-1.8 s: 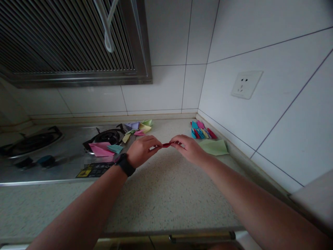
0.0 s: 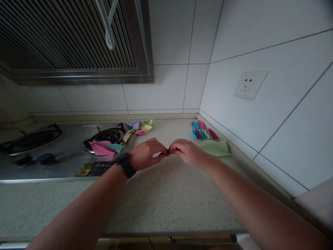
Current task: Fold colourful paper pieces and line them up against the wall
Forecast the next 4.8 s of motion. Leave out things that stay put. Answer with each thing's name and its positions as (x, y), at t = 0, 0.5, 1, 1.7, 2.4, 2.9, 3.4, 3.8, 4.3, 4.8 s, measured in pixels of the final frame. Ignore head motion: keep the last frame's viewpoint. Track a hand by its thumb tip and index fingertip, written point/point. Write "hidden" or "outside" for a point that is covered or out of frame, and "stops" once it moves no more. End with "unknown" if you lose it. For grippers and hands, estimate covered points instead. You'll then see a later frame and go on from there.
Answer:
red folded paper: (169, 153) (168, 153) (168, 154) (168, 152) (168, 149) (168, 150) (169, 145) (168, 142) (167, 139) (169, 143)
left hand: (166, 156)/(171, 156) (166, 157)/(171, 157) (165, 156)/(169, 158) (165, 154)/(167, 158) (163, 151)/(168, 150) (164, 152)/(169, 151) (161, 148)/(163, 145) (157, 143)/(159, 143) (157, 144)/(160, 139) (160, 145)/(161, 146)
right hand: (173, 151)/(170, 153) (173, 151)/(170, 153) (172, 153)/(170, 155) (172, 154)/(172, 155) (172, 153)/(173, 153) (172, 153)/(174, 154) (175, 148)/(175, 149) (179, 144)/(180, 142) stops

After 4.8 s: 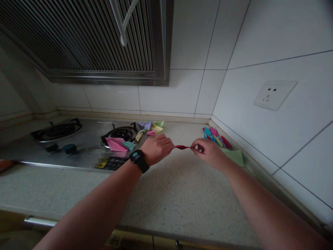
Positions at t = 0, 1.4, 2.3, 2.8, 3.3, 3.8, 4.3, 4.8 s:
red folded paper: (181, 147) (186, 150) (186, 151) (182, 148) (177, 147) (191, 138) (201, 139) (201, 139)
left hand: (173, 148)/(173, 149) (179, 153)/(179, 153) (181, 154)/(179, 155) (174, 148)/(173, 149) (168, 144)/(170, 144) (166, 145)/(168, 144) (168, 149)/(169, 150) (168, 149)/(169, 151)
right hand: (193, 149)/(192, 149) (195, 151)/(193, 150) (195, 152)/(193, 151) (194, 150)/(193, 149) (190, 153)/(185, 154) (193, 156)/(191, 145) (198, 150)/(202, 146) (198, 151)/(202, 145)

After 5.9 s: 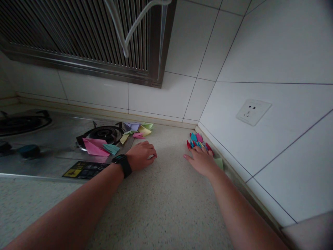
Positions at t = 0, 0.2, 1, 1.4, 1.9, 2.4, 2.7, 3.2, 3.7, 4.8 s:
light blue folded paper: (111, 149) (111, 149) (111, 149) (111, 149) (111, 149) (126, 148) (150, 151) (167, 163) (167, 163) (171, 159)
left hand: (156, 157)/(156, 158) (155, 157)/(156, 158) (165, 173)/(163, 172) (156, 163)/(156, 161) (115, 148)/(119, 143) (126, 145)/(126, 144) (148, 151)/(147, 149) (167, 163)/(167, 162) (166, 166)/(166, 164) (167, 162)/(164, 163)
right hand: (185, 155)/(190, 151) (185, 156)/(190, 152) (171, 169)/(166, 165) (172, 165)/(168, 165) (175, 163)/(172, 163) (174, 165)/(172, 167) (174, 163)/(173, 163) (171, 164)/(171, 163) (170, 163)/(171, 162) (175, 157)/(174, 156)

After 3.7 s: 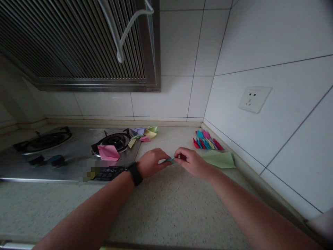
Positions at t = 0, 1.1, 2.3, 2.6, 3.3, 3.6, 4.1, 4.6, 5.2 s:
left hand: (171, 163)/(172, 162) (171, 160)/(169, 161) (171, 160)/(170, 158) (172, 160)/(170, 159) (171, 159)/(171, 159) (173, 162)/(171, 161) (172, 162)/(172, 160) (170, 156)/(169, 156) (170, 164)/(172, 160)
right hand: (175, 160)/(176, 159) (178, 154)/(178, 153) (175, 161)/(175, 157) (174, 160)/(174, 158) (174, 161)/(173, 160) (173, 164)/(175, 163) (174, 161)/(176, 161) (177, 160)/(177, 158) (178, 161)/(176, 160)

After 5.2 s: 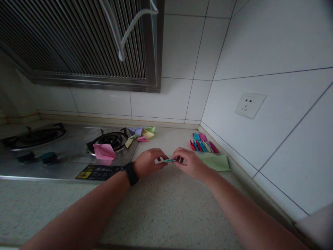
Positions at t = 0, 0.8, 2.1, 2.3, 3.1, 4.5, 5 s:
light blue folded paper: (170, 160) (172, 157) (170, 156) (171, 155) (176, 145) (170, 149) (171, 150)
left hand: (167, 165)/(169, 161) (165, 159)/(168, 158) (166, 158)/(168, 156) (165, 157)/(167, 155) (162, 148)/(164, 152) (165, 154)/(164, 148) (164, 152)/(165, 151)
right hand: (175, 162)/(173, 161) (174, 162)/(172, 158) (175, 158)/(176, 159) (177, 156)/(177, 157) (182, 145)/(182, 147) (177, 151)/(177, 155) (178, 148)/(175, 156)

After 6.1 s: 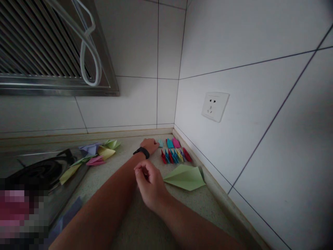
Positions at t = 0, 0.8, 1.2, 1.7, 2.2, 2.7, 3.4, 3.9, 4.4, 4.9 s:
large pink folded paper: (13, 207) (13, 207) (13, 207) (13, 207) (13, 207) (13, 207) (13, 207) (23, 192) (125, 168) (124, 173)
left hand: (159, 144)/(156, 146) (160, 149)/(163, 146) (160, 149)/(164, 146) (160, 150)/(164, 147) (158, 148)/(162, 146) (153, 149)/(153, 151) outside (3, 203)/(18, 196) (120, 171)/(123, 163) (121, 175)/(124, 168)
right hand: (137, 169)/(135, 171) (132, 179)/(130, 180) (131, 182)/(128, 182) (130, 183)/(127, 183) (130, 183)/(127, 183) (141, 167)/(141, 165) (135, 175)/(132, 174) (131, 183)/(128, 185) (135, 173)/(132, 181) (130, 182)/(134, 187)

